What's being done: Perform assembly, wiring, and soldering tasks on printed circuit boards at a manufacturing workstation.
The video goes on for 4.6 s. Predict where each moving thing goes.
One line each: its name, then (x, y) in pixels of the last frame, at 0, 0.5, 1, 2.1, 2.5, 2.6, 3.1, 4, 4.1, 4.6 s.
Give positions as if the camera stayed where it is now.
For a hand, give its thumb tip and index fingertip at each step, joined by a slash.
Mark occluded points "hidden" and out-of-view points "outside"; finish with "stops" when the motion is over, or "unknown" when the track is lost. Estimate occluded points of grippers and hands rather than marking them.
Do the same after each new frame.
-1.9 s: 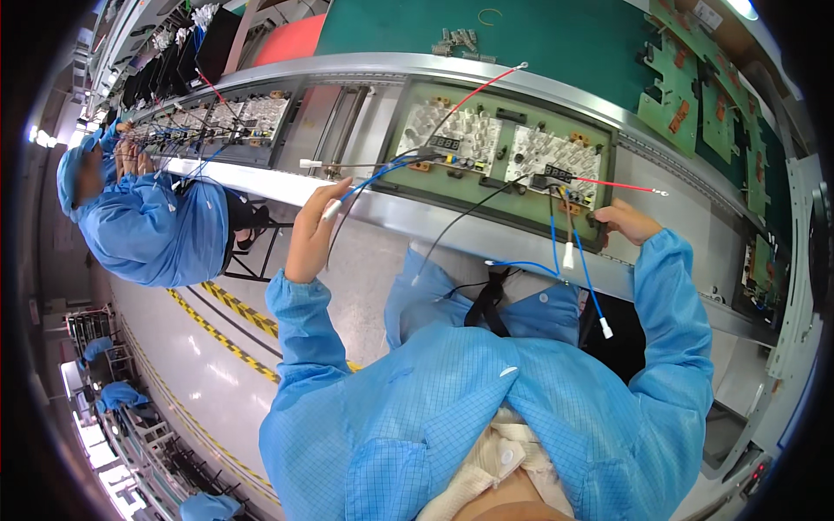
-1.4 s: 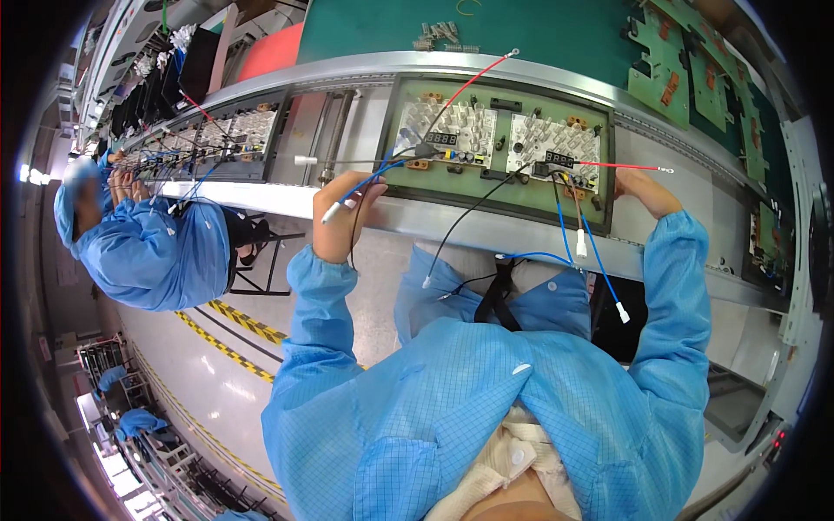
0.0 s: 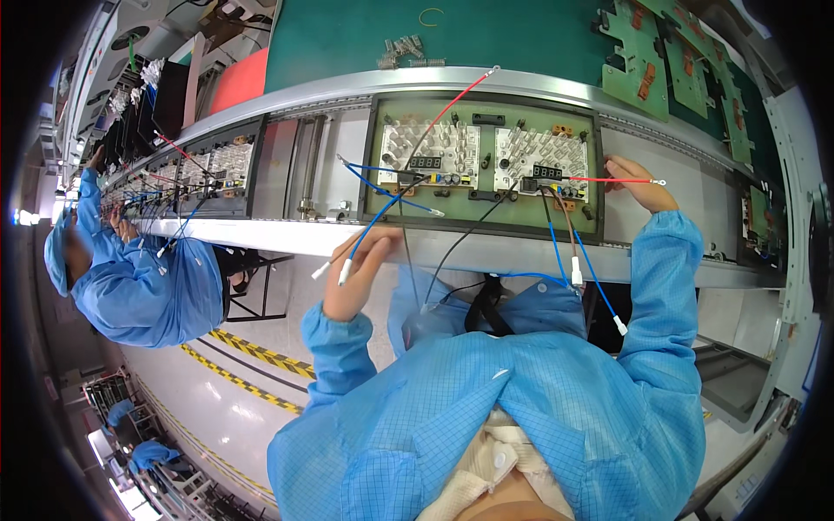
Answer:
left hand: (391, 245)/(401, 235) (388, 262)/(390, 271) (324, 253)/(326, 233) (423, 159)/(423, 146) (392, 164)/(390, 157) (384, 172)/(387, 162) (377, 191)/(391, 180) (400, 176)/(420, 170) (400, 169)/(421, 167) (285, 191)/(285, 201)
right hand: (609, 160)/(598, 166) (607, 163)/(596, 160) (605, 165)/(595, 158) (621, 148)/(609, 145) (616, 150)/(605, 147) (615, 150)/(605, 148) (609, 151)/(599, 148) (611, 149)/(601, 145) (619, 148)/(609, 148) (672, 65)/(655, 54)

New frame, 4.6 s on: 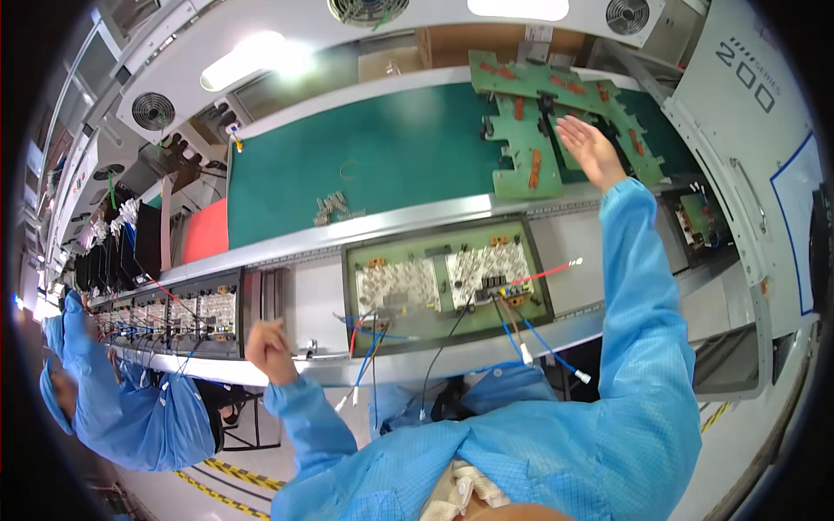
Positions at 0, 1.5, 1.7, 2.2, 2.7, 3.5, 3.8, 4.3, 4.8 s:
green cover plate with orange clamps: (576, 134) (568, 92) (592, 125) (521, 380) (441, 480) (312, 347) (415, 221) (417, 272) (429, 254)
left hand: (280, 334)/(281, 344) (311, 358)/(318, 352) (304, 355)/(311, 355) (255, 305)/(256, 237) (305, 473)/(322, 422) (262, 173)/(253, 143) (333, 177)/(340, 165) (342, 230)/(355, 221) (351, 230)/(363, 220)
right hand: (584, 123)/(567, 119) (567, 103)/(562, 112) (619, 112)/(596, 115) (631, 254)/(606, 232) (590, 493)/(571, 453) (630, 150)/(633, 112) (564, 167)/(555, 140) (558, 214)/(547, 190) (552, 216)/(541, 195)

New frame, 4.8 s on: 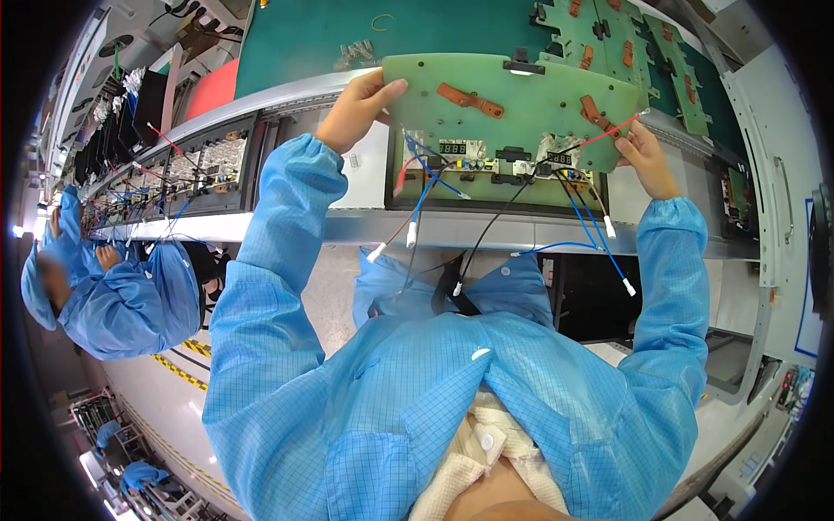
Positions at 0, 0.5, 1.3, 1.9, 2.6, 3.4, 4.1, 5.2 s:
green cover plate with orange clamps: (519, 111) (517, 126) (520, 119) (518, 127) (515, 130) (523, 134) (512, 136) (508, 131)
left hand: (403, 82)/(415, 78) (403, 96)/(415, 95) (416, 84)/(420, 94) (421, 93)/(420, 76) (420, 96)/(417, 79) (429, 98)/(425, 81) (425, 96)/(418, 78) (446, 94)/(454, 74)
right hand: (618, 137)/(608, 114) (623, 139)/(608, 121) (623, 123)/(613, 114) (619, 132)/(608, 116) (615, 131)/(608, 122) (606, 115)/(588, 99) (585, 111)/(575, 95) (589, 109)/(576, 99)

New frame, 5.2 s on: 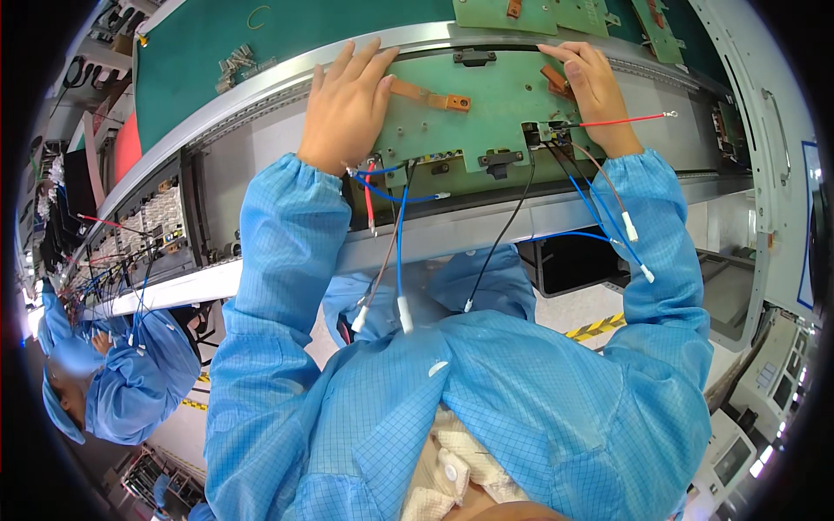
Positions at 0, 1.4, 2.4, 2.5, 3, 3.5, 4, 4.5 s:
black-framed carrier tray with circuit boards: (469, 146) (457, 134) (396, 149) stops
green cover plate with orange clamps: (481, 111) (462, 107) (392, 128) stops
bunch of colored wires with white connectors: (579, 172) (579, 172) (505, 139) (519, 117) (511, 113) (512, 115) (509, 114) (530, 98)
left hand: (389, 78)/(392, 50) (293, 397)/(313, 390) (481, 220)/(485, 144) (497, 204)/(503, 142) (499, 208)/(508, 185) (501, 132)/(503, 114) (507, 146)/(507, 124) (512, 127)/(507, 122)
right hand: (569, 63)/(546, 49) (581, 113)/(565, 105) (496, 159)/(520, 99) (495, 140)/(500, 108) (489, 121)/(486, 121) (491, 127)/(491, 126) (489, 127)/(485, 123) (516, 127)/(506, 115)

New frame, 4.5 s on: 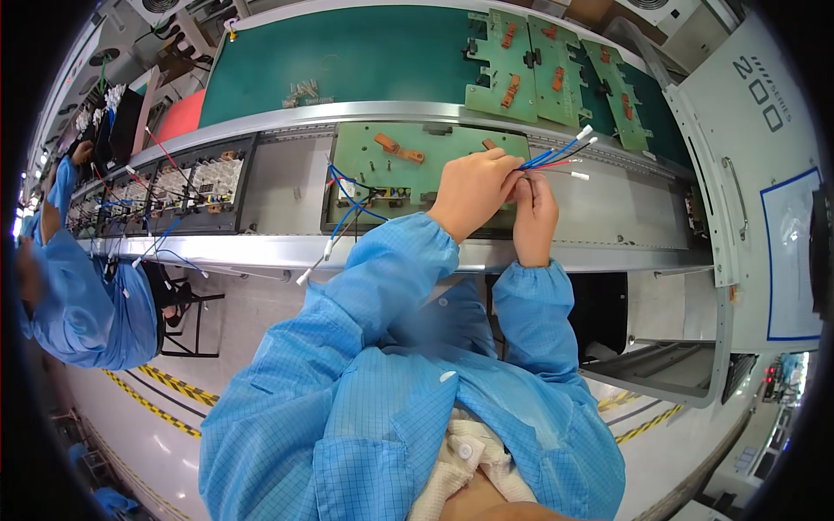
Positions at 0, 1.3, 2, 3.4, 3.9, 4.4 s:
bunch of colored wires with white connectors: (532, 164) (498, 163) (501, 162) (511, 154) (515, 152) (509, 158)
left hand: (516, 175)/(513, 172) (488, 202)/(483, 187) (494, 235)/(500, 193) (500, 228)/(509, 191) (496, 232)/(506, 197) (479, 200)/(483, 193)
right hand: (519, 178)/(514, 172) (491, 154)/(497, 156) (489, 156)/(500, 143) (516, 167)/(516, 157) (504, 104)/(513, 91) (513, 117)/(509, 105)

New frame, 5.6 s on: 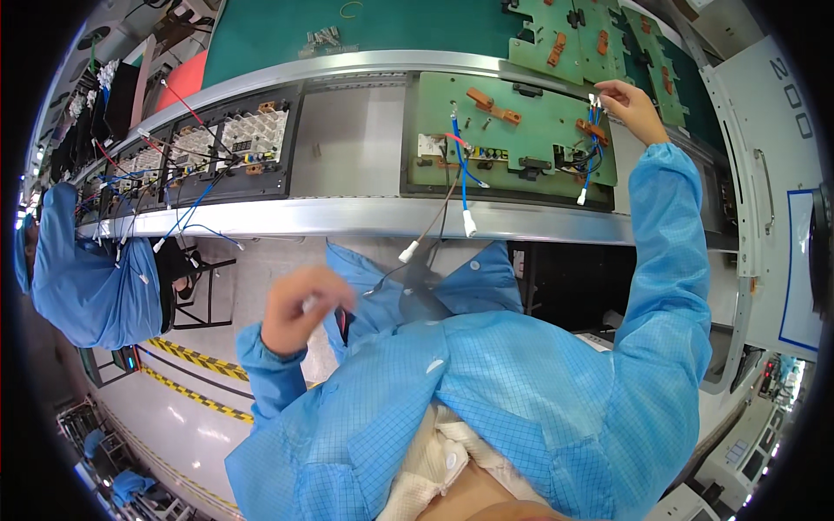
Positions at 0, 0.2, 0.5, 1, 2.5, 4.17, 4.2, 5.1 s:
bunch of colored wires with white connectors: (463, 169) (463, 169) (458, 171) (462, 167) (497, 129) (501, 111) stops
bunch of colored wires with white connectors: (594, 137) (592, 116) stops
left hand: (342, 300)/(357, 290) (390, 209)/(404, 182) (446, 197)/(454, 181) (430, 141)/(442, 134) (465, 130)/(455, 127) (482, 150)/(481, 136) (482, 149)/(484, 134) (488, 170)/(488, 163)
right hand: (602, 100)/(597, 90) (600, 110)/(590, 74) (467, 185)/(462, 135) (458, 174)/(468, 165) (472, 141)/(475, 135) (496, 104)/(501, 104) (497, 103)/(501, 103) (493, 80)/(514, 68)

